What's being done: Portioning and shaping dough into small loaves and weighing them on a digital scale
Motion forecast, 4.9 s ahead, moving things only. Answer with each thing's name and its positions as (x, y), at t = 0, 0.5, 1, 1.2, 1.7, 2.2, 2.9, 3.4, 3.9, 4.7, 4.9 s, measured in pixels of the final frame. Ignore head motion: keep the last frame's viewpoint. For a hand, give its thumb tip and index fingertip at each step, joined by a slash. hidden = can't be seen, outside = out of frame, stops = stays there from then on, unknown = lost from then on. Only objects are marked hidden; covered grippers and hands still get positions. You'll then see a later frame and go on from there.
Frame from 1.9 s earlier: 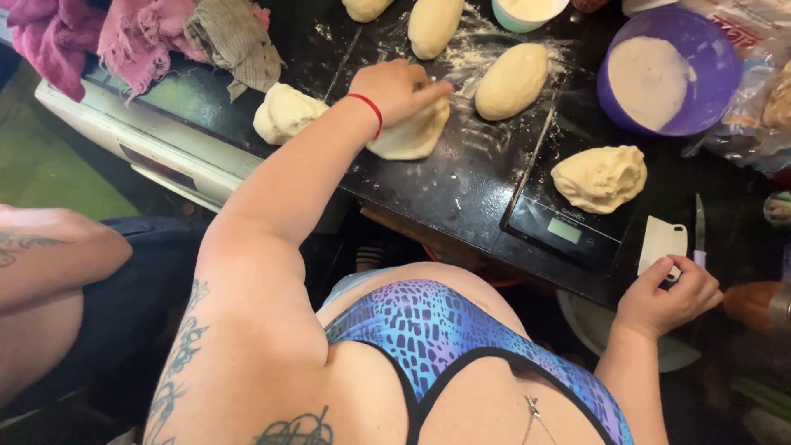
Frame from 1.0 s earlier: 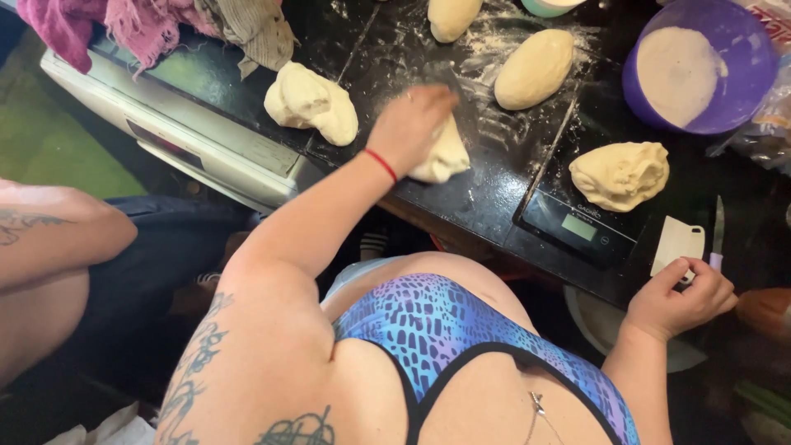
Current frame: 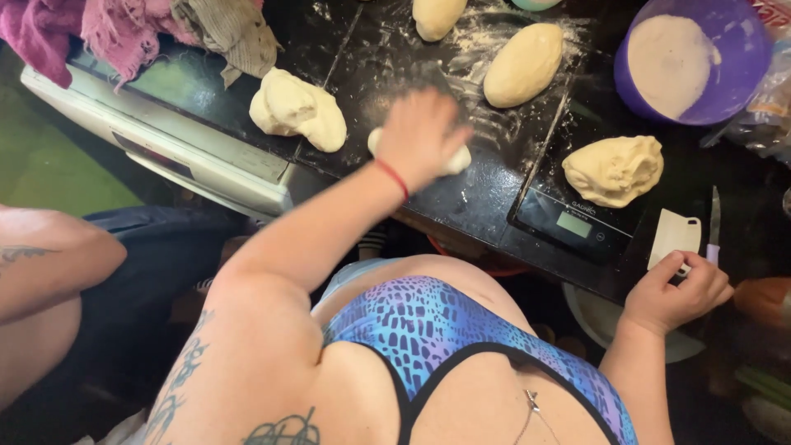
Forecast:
pale dough piece: (420, 151) (430, 108) (444, 162) (441, 165) (426, 144) (430, 177) (411, 170) (417, 110) (416, 137) (421, 158) (428, 124)
left hand: (464, 125)/(445, 136) (473, 76)/(432, 74) (461, 160)/(461, 125) (452, 129)/(442, 126) (439, 116)/(436, 101) (451, 158)/(452, 149) (474, 167)/(459, 167) (485, 116)/(446, 97) (481, 127)/(447, 100) (467, 190)/(440, 139) (485, 131)/(454, 71)

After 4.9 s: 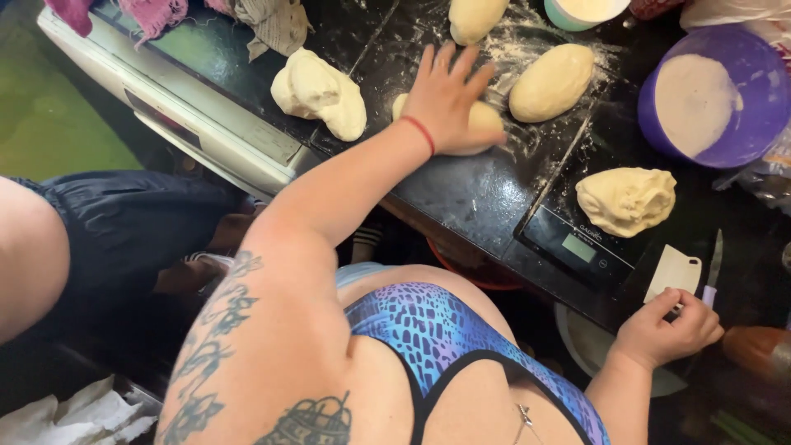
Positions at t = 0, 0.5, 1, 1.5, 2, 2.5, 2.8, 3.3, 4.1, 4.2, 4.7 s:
pale dough piece: (452, 124) (446, 151) (419, 87) (376, 25) stops
pale dough piece: (318, 93) (318, 93) (318, 93) (318, 93) (332, 96) (451, 130) (466, 151) (476, 155) (469, 128) (477, 138) (472, 105)
left hand: (510, 139)/(487, 74) (468, 195)/(461, 134) (457, 73)/(437, 85) outside (340, 109)/(340, 77) (456, 88)/(458, 86) (455, 184)/(460, 139) (512, 131)/(498, 91) (479, 124)/(490, 75) (511, 137)/(473, 130) (487, 88)/(465, 72)

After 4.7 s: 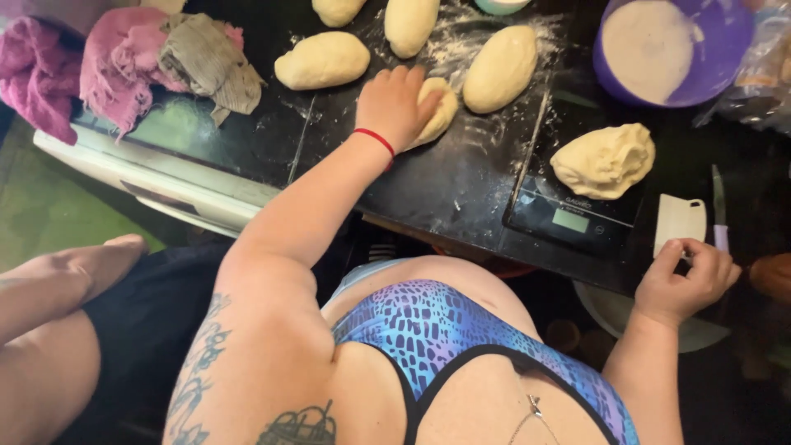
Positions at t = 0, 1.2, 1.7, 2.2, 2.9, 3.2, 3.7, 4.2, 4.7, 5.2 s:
pale dough piece: (429, 111) (475, 30) (414, 151) (402, 158) (403, 157) (421, 183) (385, 165) (388, 125) (412, 159) (428, 193)
left hand: (441, 91)/(418, 80) (492, 38)/(473, 6) (404, 173)/(407, 150) (416, 149)/(387, 121) (419, 126)/(391, 108) (450, 169)/(431, 151) (411, 101)/(382, 134) (405, 92)/(376, 91) (422, 161)/(419, 124) (443, 191)/(439, 167)

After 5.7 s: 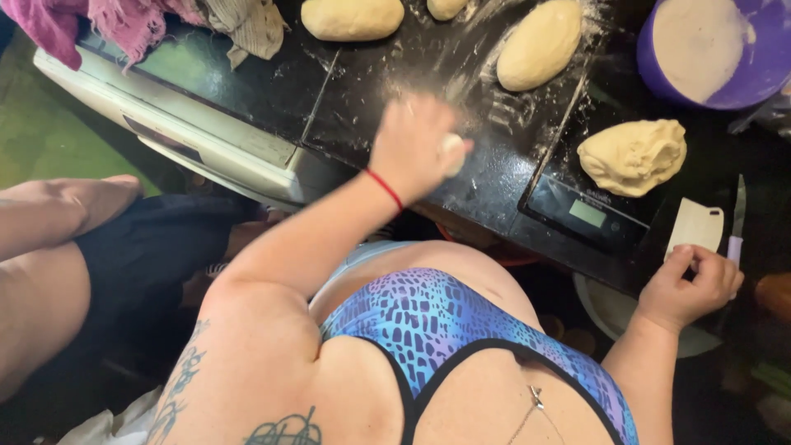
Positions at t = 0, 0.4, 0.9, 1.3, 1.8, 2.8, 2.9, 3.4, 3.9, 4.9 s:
pale dough piece: (441, 153) (447, 72) (452, 98) (452, 149) (429, 129) (437, 172) (436, 174) (447, 188) (458, 153) (446, 160)
left hand: (469, 141)/(445, 136) (492, 46)/(460, 32) (456, 104)/(468, 68) (471, 128)/(458, 123) (471, 66)/(435, 95) (475, 112)/(446, 143) (465, 121)/(440, 142) (494, 178)/(486, 160) (503, 101)/(464, 114) (483, 182)/(476, 154)
right hand: (689, 250)/(682, 258) (691, 251)/(686, 260) (689, 251)/(683, 258) (684, 249)/(676, 255) (683, 247)/(675, 254) (683, 251)/(674, 259) (684, 252)/(675, 259) (679, 249)/(670, 256) (675, 250)/(663, 256) (672, 253)/(661, 259)

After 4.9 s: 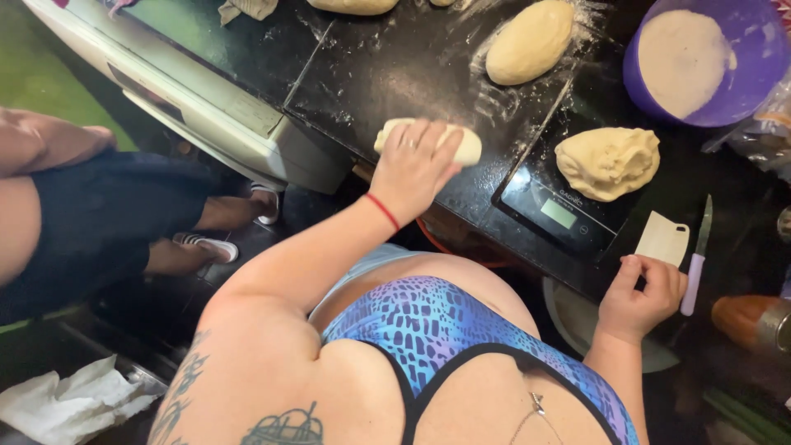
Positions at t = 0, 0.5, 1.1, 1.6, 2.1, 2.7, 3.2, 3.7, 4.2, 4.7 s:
pale dough piece: (429, 141) (445, 80) (434, 135) (443, 138) (336, 61) (334, 64) (311, 54) stops
yellowish dough piece: (607, 162) (607, 162) (607, 162) (607, 162) (607, 162) (605, 156) (678, 164) (437, 115) (446, 117) (456, 140)
left hand: (461, 164)/(456, 133) (475, 31)/(450, 11) (410, 166)/(399, 95) (424, 164)/(415, 116) (307, 73)/(292, 26) (351, 82)/(346, 34) (345, 132)/(355, 99) (386, 154)/(395, 126) (450, 131)/(442, 142) (487, 142)/(464, 107)
right hand: (638, 258)/(627, 264) (645, 258)/(637, 265) (629, 228)/(639, 223) (425, 160)/(457, 118) (358, 79)/(382, 30) (563, 166)/(610, 139) (687, 159)/(729, 149) (452, 159)/(474, 116) (684, 261)/(689, 259) (671, 261)/(674, 256)

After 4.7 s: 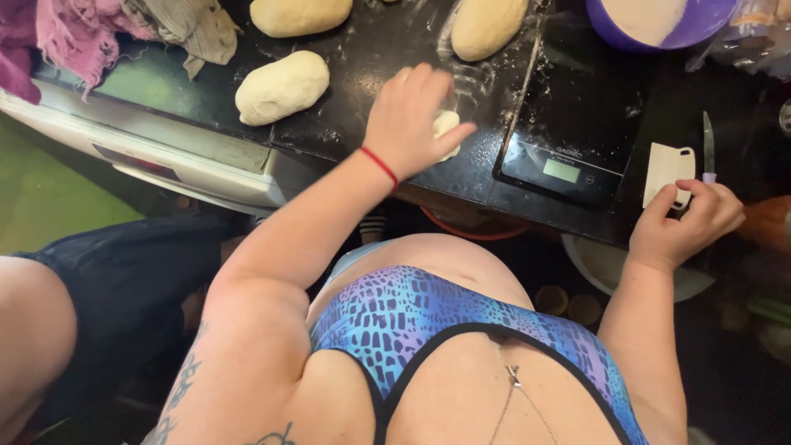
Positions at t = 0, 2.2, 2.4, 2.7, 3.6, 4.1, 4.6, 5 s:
yellowish dough piece: (442, 131) (650, 251) (543, 152) (406, 133) (409, 131) (433, 64) (429, 70) (416, 130)
left hand: (474, 126)/(443, 98) (678, 232)/(697, 218) (569, 107)/(570, 110) (433, 53)/(403, 74) (452, 129)/(438, 117) (444, 7)/(429, 16) (424, 91)/(421, 50) (437, 80)/(413, 82)

